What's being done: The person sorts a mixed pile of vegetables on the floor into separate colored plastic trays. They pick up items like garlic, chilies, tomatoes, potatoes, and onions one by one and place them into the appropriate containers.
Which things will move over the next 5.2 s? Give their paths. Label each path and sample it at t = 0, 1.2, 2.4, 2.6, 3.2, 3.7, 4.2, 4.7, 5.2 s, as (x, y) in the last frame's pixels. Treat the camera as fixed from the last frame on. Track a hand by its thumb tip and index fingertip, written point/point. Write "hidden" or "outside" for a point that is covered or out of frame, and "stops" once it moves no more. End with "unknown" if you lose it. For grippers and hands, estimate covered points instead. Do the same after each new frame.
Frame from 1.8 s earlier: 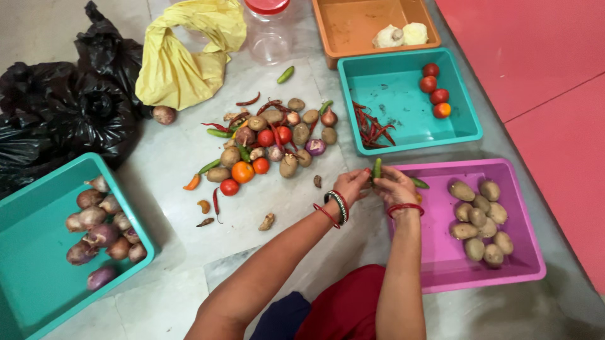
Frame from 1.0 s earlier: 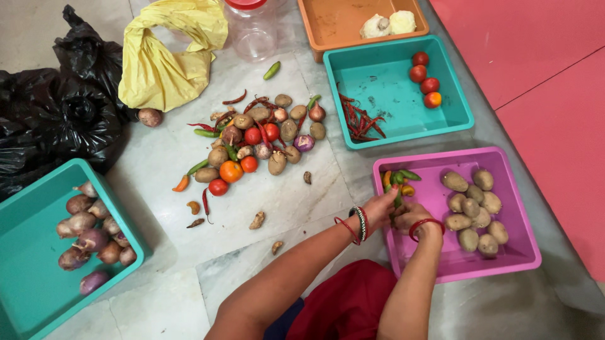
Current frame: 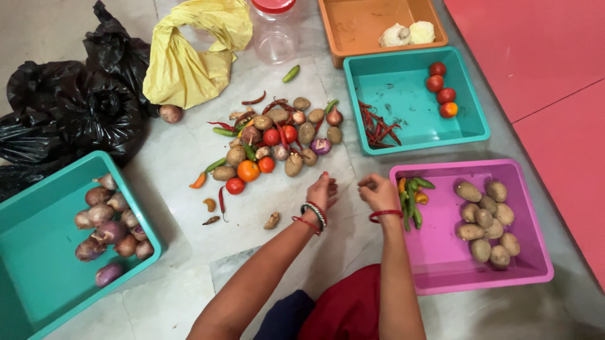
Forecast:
small dark curved ginger piece: hidden (321, 182) (276, 200) (268, 199) (130, 226) (51, 269) (43, 272) (20, 275) (20, 275)
left hand: (325, 173)/(335, 181) (309, 171)/(316, 178) (264, 190)/(277, 192) (257, 190)/(272, 192) (145, 228)/(140, 218) (64, 267)/(62, 260) (64, 276)/(55, 266) (64, 266)/(48, 261) (115, 215)/(104, 207)
right hand: (363, 189)/(361, 184) (330, 191)/(325, 173) (292, 216)/(283, 196) (288, 218)/(279, 196) (167, 243)/(146, 224) (72, 275)/(48, 262) (73, 277)/(53, 265) (61, 275)/(35, 267) (121, 229)/(100, 213)

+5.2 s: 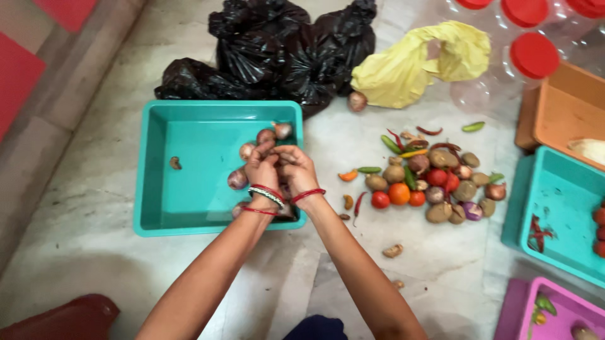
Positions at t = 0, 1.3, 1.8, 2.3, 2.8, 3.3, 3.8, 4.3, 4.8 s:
thin dark brown ginger piece: (344, 217) (340, 211) (343, 209) (345, 202) (314, 177) (223, 167) (195, 167) (184, 172) (171, 167)
left hand: (275, 156)/(271, 144) (335, 203)/(333, 200) (337, 205)/(342, 202) (339, 200)/(345, 195) (307, 175)/(313, 168) (216, 173)/(218, 162) (184, 179)/(187, 178) (180, 175)/(189, 178) (187, 166)/(195, 163)
right hand: (282, 172)/(277, 150) (345, 233)/(350, 214) (348, 233)/(348, 210) (351, 227)/(351, 202) (324, 203)/(321, 175) (235, 190)/(226, 169) (203, 192)/(199, 173) (199, 187)/(197, 165) (215, 179)/(210, 153)

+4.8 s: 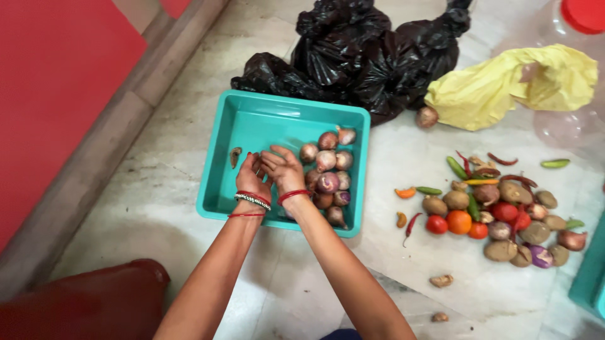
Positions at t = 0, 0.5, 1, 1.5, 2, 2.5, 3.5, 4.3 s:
large pale ginger piece: (441, 280) (441, 280) (441, 280) (441, 280) (441, 280) (444, 265) (447, 248) (429, 246)
left hand: (249, 156)/(256, 154) (306, 151)/(327, 151) (382, 181)/(394, 188) (414, 223)/(418, 233) (422, 243)/(411, 247) (416, 237)/(414, 246) (411, 224)/(417, 232) (406, 233)/(408, 229)
right hand: (274, 173)/(273, 147) (344, 182)/(344, 153) (409, 221)/(410, 194) (452, 258)/(454, 238) (455, 267)/(451, 255) (448, 263)/(440, 255) (446, 255)/(443, 243) (432, 259)/(431, 244)

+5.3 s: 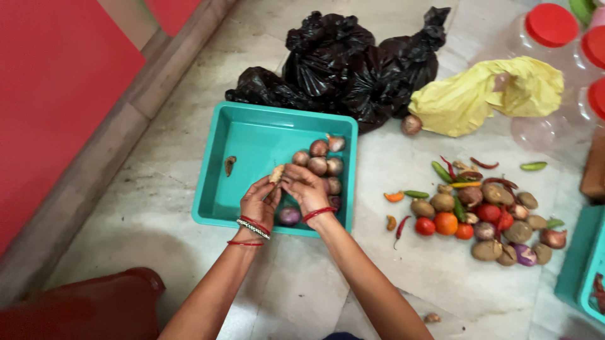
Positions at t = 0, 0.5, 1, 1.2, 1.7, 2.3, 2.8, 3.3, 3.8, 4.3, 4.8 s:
large pale ginger piece: (277, 174) (243, 172) (238, 170) (235, 169) (231, 163) stops
small tan ginger piece: (432, 318) (432, 318) (432, 318) (432, 318) (432, 318) (432, 318) (432, 318) (432, 318) (435, 296) (430, 275) (433, 262)
left hand: (270, 184)/(269, 177) (243, 180)/(239, 175) (240, 179)/(234, 175) (240, 180)/(233, 177) (262, 166)/(263, 161) (353, 182)/(360, 179) (409, 239)/(415, 233) (418, 294)/(418, 279) (421, 301)/(423, 286) (417, 272)/(418, 267) (417, 258)/(419, 252)
right hand: (291, 184)/(288, 166) (256, 179)/(253, 162) (252, 183)/(250, 163) (248, 183)/(245, 162) (271, 171)/(265, 157) (358, 190)/(357, 169) (428, 238)/(428, 224) (443, 273)/(439, 267) (430, 280)/(426, 285) (430, 272)/(424, 268) (436, 264)/(435, 256)

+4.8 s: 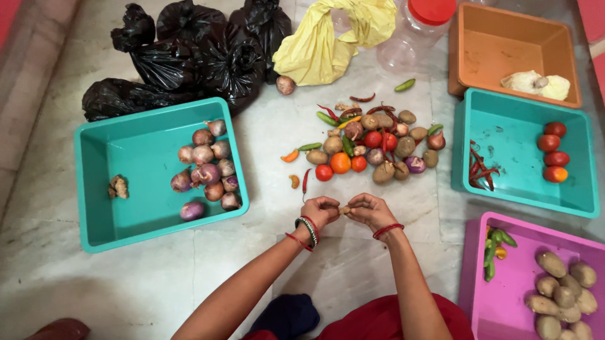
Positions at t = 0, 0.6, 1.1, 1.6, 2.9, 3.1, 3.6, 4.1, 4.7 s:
small tan ginger piece: (344, 210) (329, 203) (300, 191) (203, 168) (127, 187) (124, 189) (119, 187) stops
left hand: (337, 211)/(338, 205) (323, 208)/(324, 201) (297, 197)/(298, 189) (207, 179)/(204, 173) (140, 201)/(136, 196) (140, 193)/(136, 189) (152, 173)/(165, 166) (235, 155)/(243, 154) (294, 190)/(300, 193)
right hand: (354, 210)/(352, 203) (340, 207)/(338, 199) (314, 198)/(311, 185) (222, 180)/(217, 158) (145, 204)/(130, 186) (149, 201)/(132, 181) (175, 181)/(163, 161) (255, 173)/(248, 150) (320, 205)/(320, 183)

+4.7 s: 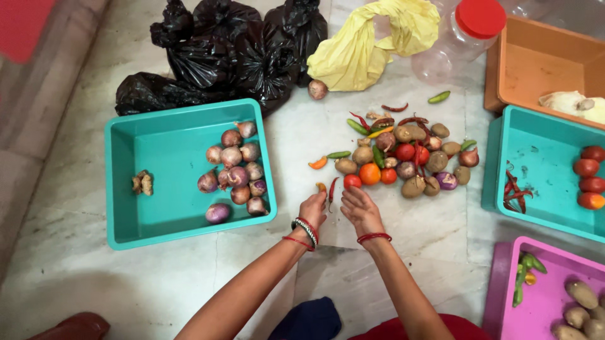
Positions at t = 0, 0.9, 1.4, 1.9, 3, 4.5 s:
long red chili: (332, 190) (344, 179) (396, 165) (481, 163) (519, 188) (517, 189)
left hand: (323, 191)/(327, 194) (331, 181)/(340, 185) (380, 170)/(388, 171) (484, 176)/(474, 185) (522, 204)/(515, 205) (439, 165)/(430, 171)
right hand: (350, 209)/(351, 186) (351, 206)/(351, 183) (396, 190)/(401, 175) (473, 192)/(485, 180) (509, 203)/(524, 196) (439, 198)/(449, 183)

